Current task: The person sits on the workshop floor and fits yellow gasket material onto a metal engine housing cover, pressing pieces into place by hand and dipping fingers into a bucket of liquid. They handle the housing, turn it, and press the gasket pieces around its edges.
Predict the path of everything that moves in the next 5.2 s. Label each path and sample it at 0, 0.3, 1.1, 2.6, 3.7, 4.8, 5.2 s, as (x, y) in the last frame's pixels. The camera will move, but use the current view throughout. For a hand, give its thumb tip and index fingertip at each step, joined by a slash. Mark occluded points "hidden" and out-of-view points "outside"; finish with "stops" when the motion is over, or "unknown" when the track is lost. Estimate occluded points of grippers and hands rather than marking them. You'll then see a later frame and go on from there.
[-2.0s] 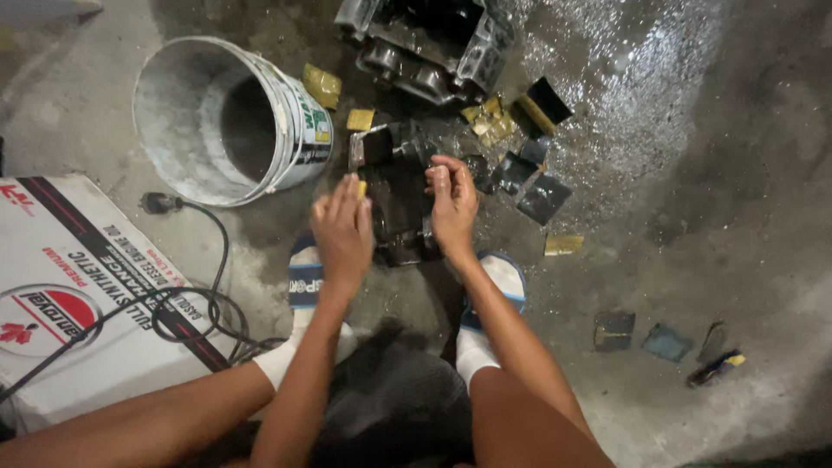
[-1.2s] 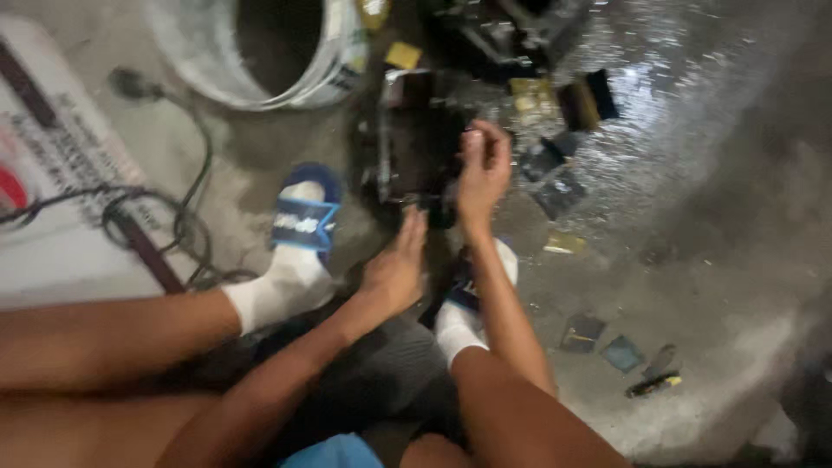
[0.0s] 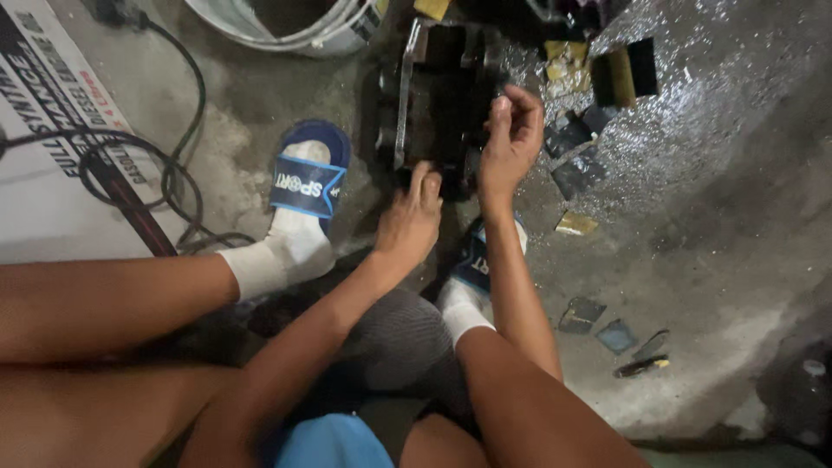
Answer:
left hand: (440, 204)/(435, 182) (439, 191)/(434, 189) (434, 208)/(435, 176) (440, 213)/(431, 154) (454, 246)/(428, 169) (423, 193)/(419, 141) (421, 191)/(424, 147)

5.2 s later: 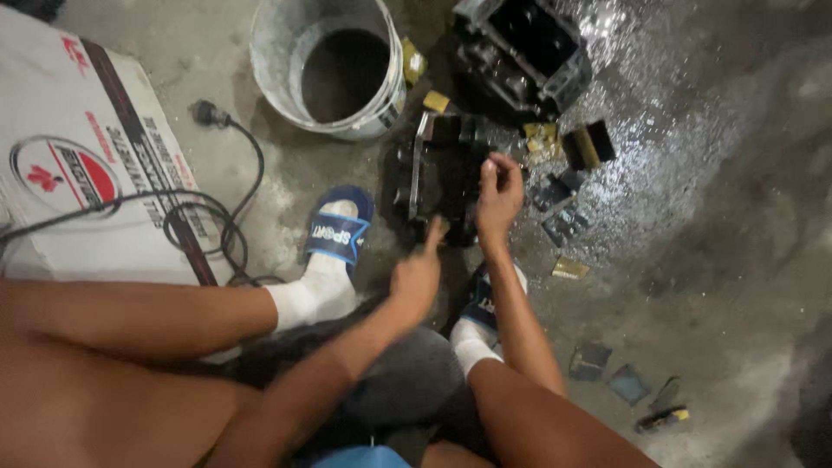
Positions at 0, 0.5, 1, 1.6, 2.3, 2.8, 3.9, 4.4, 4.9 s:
small yellow sandpaper-like piece: (439, 226) (442, 220) (438, 209) (441, 208) (438, 214) hidden hidden hidden hidden
left hand: (432, 252)/(433, 215) (457, 275)/(429, 215) (448, 274)/(429, 226) (419, 234)/(441, 220) (426, 225)/(435, 214) (431, 231)/(432, 231) (424, 197)/(434, 187) (450, 196)/(460, 188) (451, 189)/(450, 188)
right hand: (490, 165)/(492, 158) (490, 165)/(491, 159) (490, 165)/(493, 158) (485, 173)/(488, 168) (484, 174)/(486, 168) (484, 175)/(486, 169) (474, 183)/(459, 174) (497, 198)/(488, 187) (454, 165)/(474, 141)

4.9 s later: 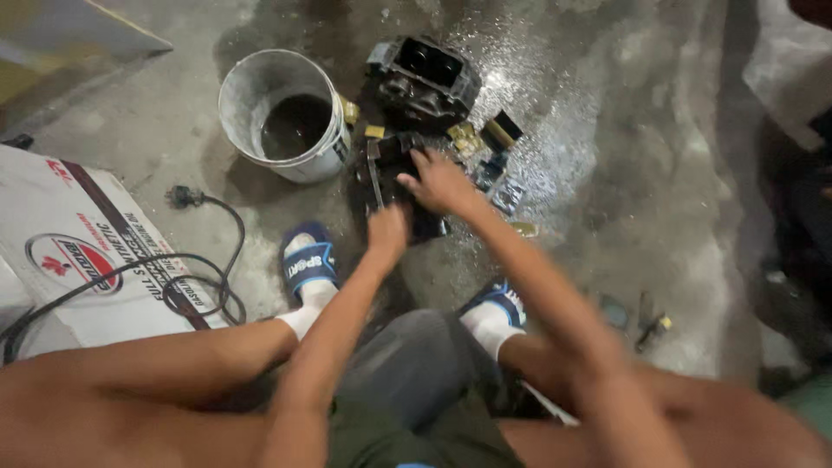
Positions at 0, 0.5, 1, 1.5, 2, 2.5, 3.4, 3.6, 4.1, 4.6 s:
left hand: (407, 206)/(405, 207) (417, 275)/(406, 225) (416, 274)/(394, 227) (423, 285)/(404, 234) (411, 284)/(393, 238) (417, 280)/(402, 228) (416, 270)/(400, 225) (416, 283)/(400, 232) (416, 276)/(402, 225) (424, 279)/(414, 228)
right hand: (402, 179)/(411, 159) (406, 175)/(421, 162) (408, 177)/(422, 165) (409, 181)/(426, 168) (403, 179)/(422, 164) (403, 179)/(422, 163) (401, 177)/(421, 161) (404, 179)/(422, 162) (408, 176)/(428, 160) (402, 163)/(423, 144)

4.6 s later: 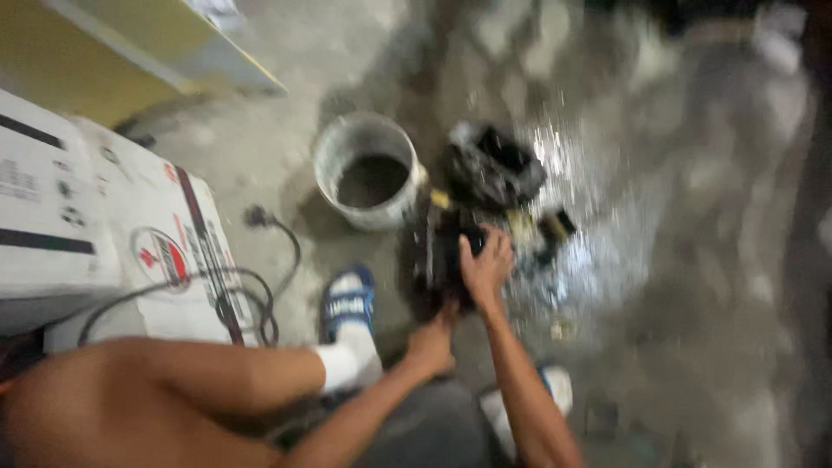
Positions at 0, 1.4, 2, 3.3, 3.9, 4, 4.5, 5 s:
left hand: (453, 348)/(454, 295) (481, 292)/(471, 246) (458, 343)/(453, 280) (454, 346)/(452, 290) (440, 314)/(446, 289) (437, 322)/(441, 311) (445, 292)/(445, 294) (454, 348)/(442, 291)
right hand: (460, 234)/(484, 221) (441, 281)/(446, 275) (454, 244)/(455, 239) (459, 248)/(462, 245) (458, 250)/(461, 246) stops

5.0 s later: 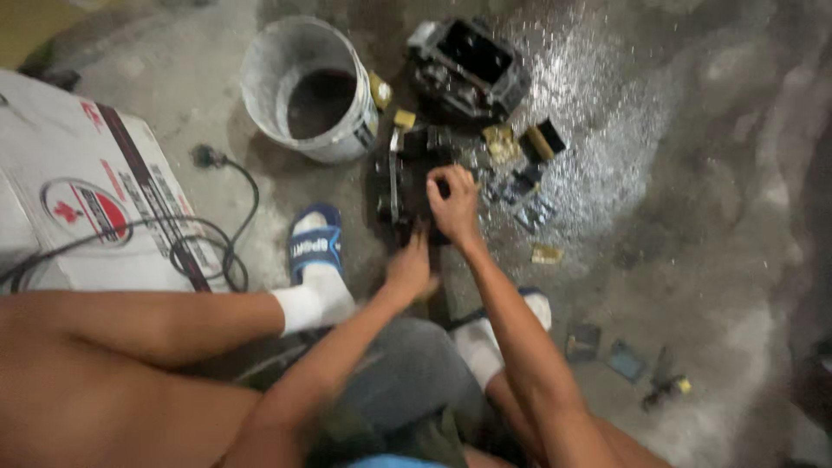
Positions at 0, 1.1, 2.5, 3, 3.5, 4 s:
left hand: (435, 279)/(420, 222) (422, 244)/(425, 216) (424, 268)/(421, 217) (433, 272)/(426, 221) (432, 269)/(420, 216) (439, 281)/(422, 225)

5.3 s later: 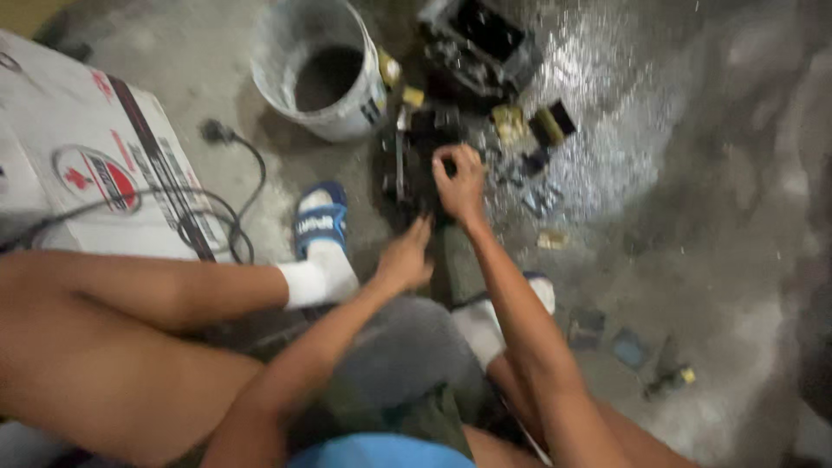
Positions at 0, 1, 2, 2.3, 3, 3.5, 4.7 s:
left hand: (431, 258)/(429, 203) (431, 223)/(426, 221) (434, 233)/(429, 199) (443, 252)/(430, 204) (445, 250)/(427, 194) (446, 252)/(427, 198) (437, 241)/(428, 191)

